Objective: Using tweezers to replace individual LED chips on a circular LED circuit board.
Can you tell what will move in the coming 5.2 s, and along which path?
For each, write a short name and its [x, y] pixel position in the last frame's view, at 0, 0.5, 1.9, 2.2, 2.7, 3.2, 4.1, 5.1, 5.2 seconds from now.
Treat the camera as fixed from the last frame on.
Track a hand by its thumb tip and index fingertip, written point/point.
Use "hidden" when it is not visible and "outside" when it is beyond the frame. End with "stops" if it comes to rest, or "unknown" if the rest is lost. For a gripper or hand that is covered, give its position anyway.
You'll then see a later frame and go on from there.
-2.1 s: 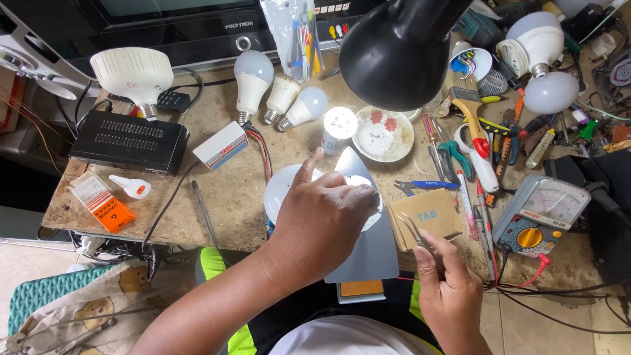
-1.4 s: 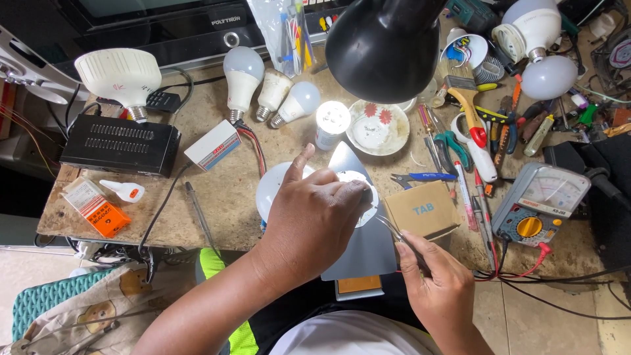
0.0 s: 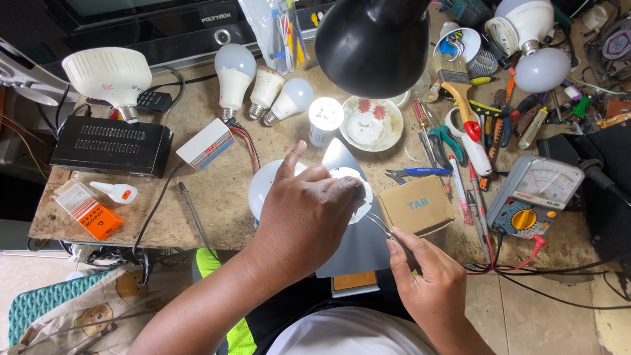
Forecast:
curved metal tweezers: [390, 235] [384, 238] [382, 238] [382, 238] [382, 238] [385, 234] [385, 235] [392, 230] [421, 217]
right hand: [391, 246]/[395, 231] [383, 244]/[386, 231] [379, 244]/[382, 231] [380, 242]/[382, 230] [380, 244]/[383, 230] [383, 240]/[386, 227] [384, 239]/[382, 228] [392, 239]/[394, 225] [421, 231]/[425, 221]

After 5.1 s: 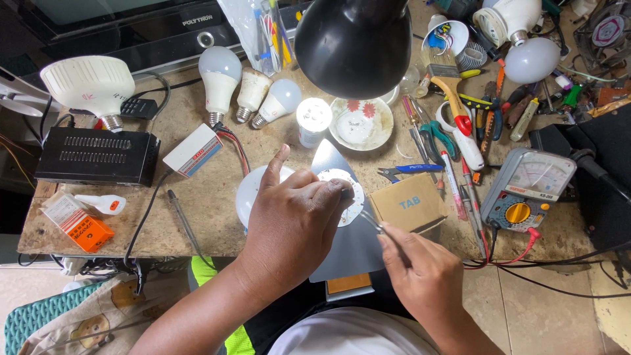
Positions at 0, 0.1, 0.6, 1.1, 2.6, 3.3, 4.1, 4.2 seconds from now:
curved metal tweezers: [384, 232] [413, 217] [450, 211] [449, 211] [384, 230] [382, 228] [449, 200] [449, 196]
left hand: [336, 191]/[338, 211] [337, 190]/[337, 210] [350, 192]/[344, 203] [350, 192]/[348, 203] [348, 192]/[345, 203] stops
right hand: [384, 241]/[385, 226] [413, 231]/[416, 221] [419, 228]/[465, 176] [421, 228]/[443, 188] [383, 234]/[381, 222] [382, 235]/[380, 222] [449, 208]/[452, 210] [447, 206]/[448, 210]

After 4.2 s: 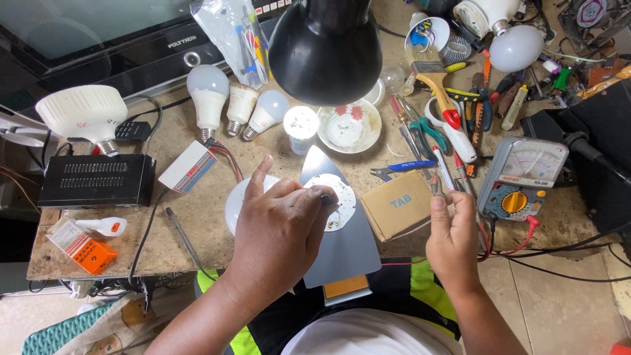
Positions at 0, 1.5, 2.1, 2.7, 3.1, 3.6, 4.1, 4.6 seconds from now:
curved metal tweezers: [440, 191] [393, 151] [391, 153] [410, 158] [379, 211] [365, 223] stops
brown cardboard TAB box: [399, 203] [381, 190] stops
blue-handled flush cutters: [403, 167] [406, 157] [402, 157] [396, 155] [407, 159] stops
small dark metal hand tool: [326, 199] [323, 202] [322, 202] [318, 203] [320, 203] [322, 204] [318, 201] [308, 197]
left hand: [328, 197]/[325, 210] [326, 200]/[323, 212] [320, 202]/[323, 213] [321, 201]/[320, 211] [323, 203]/[322, 210] [325, 204]/[324, 210] [319, 204]/[323, 209] [305, 198]/[307, 204]
right hand: [438, 202]/[441, 206] [389, 158]/[389, 154] [383, 159]/[386, 156] [401, 166]/[409, 162] [388, 224]/[382, 207] [373, 236]/[363, 220] stops

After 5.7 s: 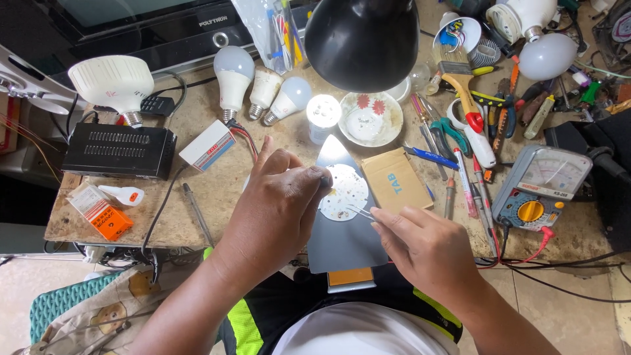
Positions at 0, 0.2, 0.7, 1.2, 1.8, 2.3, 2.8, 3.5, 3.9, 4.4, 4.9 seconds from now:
curved metal tweezers: [370, 216] [371, 216] [374, 216] [374, 216] [374, 216] [375, 217] [387, 221] [379, 232] [378, 232] [377, 231] [382, 228]
small dark metal hand tool: [324, 181] [324, 181] [322, 178] [345, 193] stops
left hand: [323, 184]/[323, 185] [323, 183]/[322, 183] [324, 184]/[325, 181] [346, 195]/[345, 201] [345, 194]/[346, 200] stops
right hand: [376, 227]/[373, 210] [375, 228]/[372, 212] [381, 228]/[373, 213] [380, 227]/[373, 213] [379, 227]/[374, 213] [380, 227]/[374, 213] [392, 233]/[391, 216] [380, 239]/[383, 226] [379, 239]/[381, 225] [379, 238]/[380, 224] [383, 236]/[385, 221]

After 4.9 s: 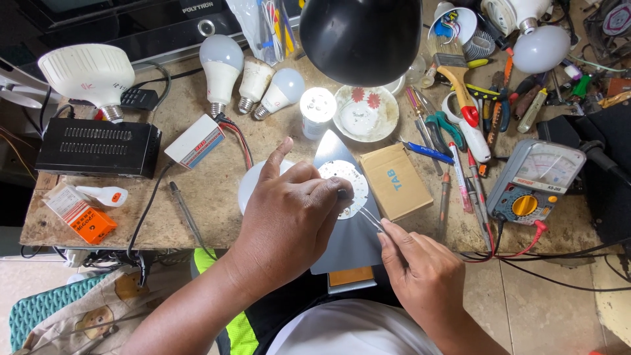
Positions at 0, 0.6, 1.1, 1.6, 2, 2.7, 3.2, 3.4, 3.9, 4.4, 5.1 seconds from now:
curved metal tweezers: [382, 228] [383, 225] [384, 225] [385, 224] [389, 220] [420, 197] [409, 214] [390, 220] [389, 214] [389, 213] [382, 225]
right hand: [382, 236]/[384, 220] [384, 233]/[385, 218] [386, 234]/[387, 218] [388, 233]/[386, 216] [392, 231]/[392, 212] [419, 208]/[423, 194] [410, 226]/[412, 212] [395, 230]/[398, 216] [391, 224]/[393, 209] [394, 223]/[393, 210] [387, 234]/[388, 222]

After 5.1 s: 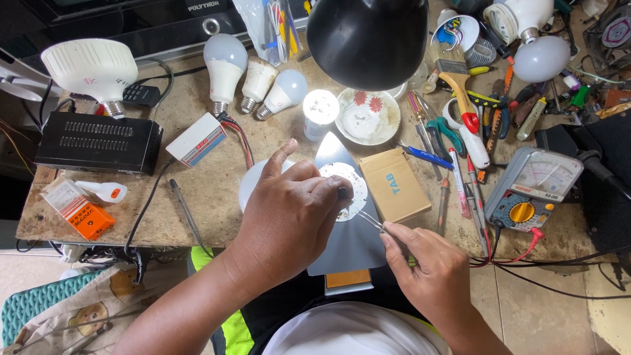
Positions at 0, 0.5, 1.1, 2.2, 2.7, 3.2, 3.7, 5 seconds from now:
curved metal tweezers: [382, 228] [363, 238] [360, 233] [375, 237] [384, 231] [389, 226] stops
small dark metal hand tool: [343, 192] [344, 193] [344, 192] [344, 191] [339, 182] [336, 187] [355, 200] [349, 193]
left hand: [340, 192]/[341, 204] [339, 195]/[339, 205] [339, 195]/[338, 204] [344, 192]/[343, 196] [345, 183]/[345, 185] [340, 190]/[341, 189] [355, 196]/[357, 198] [345, 191]/[343, 203]
right hand: [386, 237]/[387, 225] [364, 247]/[365, 232] [362, 241]/[361, 226] [376, 247]/[379, 234] [387, 239]/[389, 228] [392, 235]/[395, 222] stops

